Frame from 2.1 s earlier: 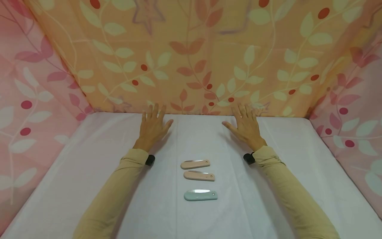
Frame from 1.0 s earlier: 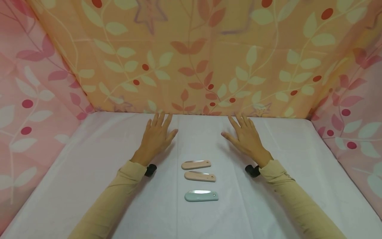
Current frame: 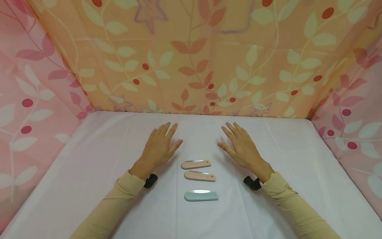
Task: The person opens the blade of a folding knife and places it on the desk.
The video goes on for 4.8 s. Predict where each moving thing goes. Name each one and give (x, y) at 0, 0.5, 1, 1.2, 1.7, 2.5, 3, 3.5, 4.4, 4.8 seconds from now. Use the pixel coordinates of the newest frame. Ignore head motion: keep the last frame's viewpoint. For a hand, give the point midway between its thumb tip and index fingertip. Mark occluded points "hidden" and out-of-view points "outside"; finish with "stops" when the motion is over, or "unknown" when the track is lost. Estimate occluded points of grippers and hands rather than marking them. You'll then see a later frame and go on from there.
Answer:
peach folding knife: (196, 164) (196, 164) (196, 164) (196, 164) (196, 164) (196, 164) (197, 164) (197, 161) (200, 148) (200, 150)
left hand: (178, 133) (178, 140) (180, 145) (181, 147) (184, 156) (184, 167) (185, 164) (186, 160) (192, 143) (193, 145)
right hand: (220, 137) (214, 147) (209, 155) (208, 157) (207, 161) (205, 164) (206, 165) (206, 162) (206, 156) (204, 151)

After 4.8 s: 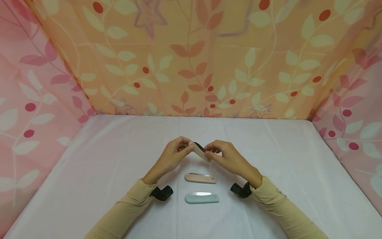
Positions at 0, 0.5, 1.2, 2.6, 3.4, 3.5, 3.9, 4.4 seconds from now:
peach folding knife: (200, 151) (201, 154) (202, 156) (201, 159) (199, 158) (199, 157) (199, 154) (197, 148)
left hand: (193, 147) (195, 149) (194, 151) (196, 158) (192, 154) (192, 154) (188, 149) (185, 144)
right hand: (204, 153) (198, 150) (204, 149) (203, 150) (213, 147) (214, 146) (218, 145) (221, 146)

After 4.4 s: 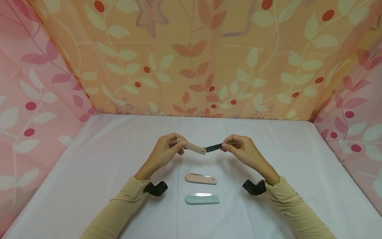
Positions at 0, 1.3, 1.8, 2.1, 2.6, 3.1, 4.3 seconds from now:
peach folding knife: (198, 149) (197, 143) (199, 141) (199, 139) (199, 134) (198, 131) (202, 137)
left hand: (185, 144) (183, 139) (183, 138) (183, 137) (183, 132) (181, 128) (184, 133)
right hand: (222, 147) (222, 151) (225, 145) (225, 142) (224, 136) (222, 133) (227, 143)

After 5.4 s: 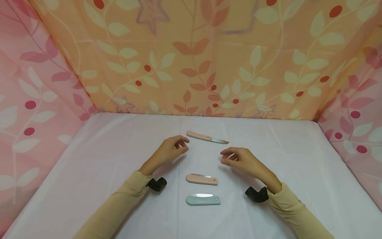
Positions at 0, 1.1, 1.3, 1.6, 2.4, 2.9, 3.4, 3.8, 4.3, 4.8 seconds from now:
peach folding knife: (202, 179) (202, 180) (203, 180) (202, 179) (203, 172) (204, 163) (205, 167) (208, 170) (209, 174) (211, 176)
left hand: (188, 146) (191, 174) (192, 179) (192, 180) (195, 172) (197, 162) (199, 167) (203, 172) stops
right hand: (221, 160) (212, 179) (212, 180) (211, 181) (214, 175) (214, 169) (211, 171) (209, 172) (209, 174) (213, 169)

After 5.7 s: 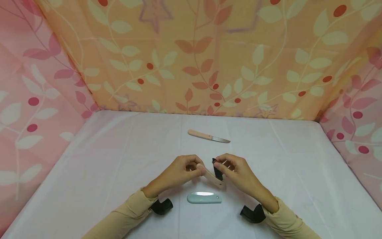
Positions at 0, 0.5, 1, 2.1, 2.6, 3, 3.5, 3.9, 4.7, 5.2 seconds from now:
peach folding knife: (212, 177) (210, 180) (207, 171) (202, 152) (201, 148) (201, 148) (202, 149) (204, 145) stops
left hand: (204, 172) (204, 175) (198, 165) (187, 147) (185, 143) (185, 143) (185, 143) (187, 140) stops
right hand: (213, 165) (214, 167) (223, 158) (229, 156) (228, 157) (228, 157) (227, 156) (228, 152) stops

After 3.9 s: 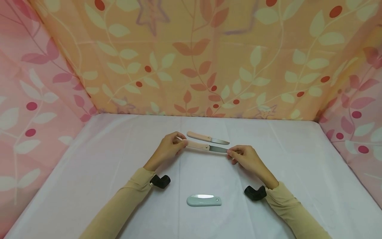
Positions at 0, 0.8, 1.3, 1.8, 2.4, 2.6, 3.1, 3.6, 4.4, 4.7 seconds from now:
mint green folding knife: (204, 200) (204, 200) (204, 200) (204, 200) (204, 200) (204, 200) (204, 200) (203, 201) (204, 189) (205, 182)
left hand: (186, 142) (186, 142) (187, 143) (188, 152) (190, 170) (190, 177) (192, 193) (191, 204) (195, 191) (197, 181)
right hand: (227, 153) (227, 152) (227, 152) (221, 162) (216, 175) (214, 180) (210, 196) (210, 203) (213, 193) (213, 188)

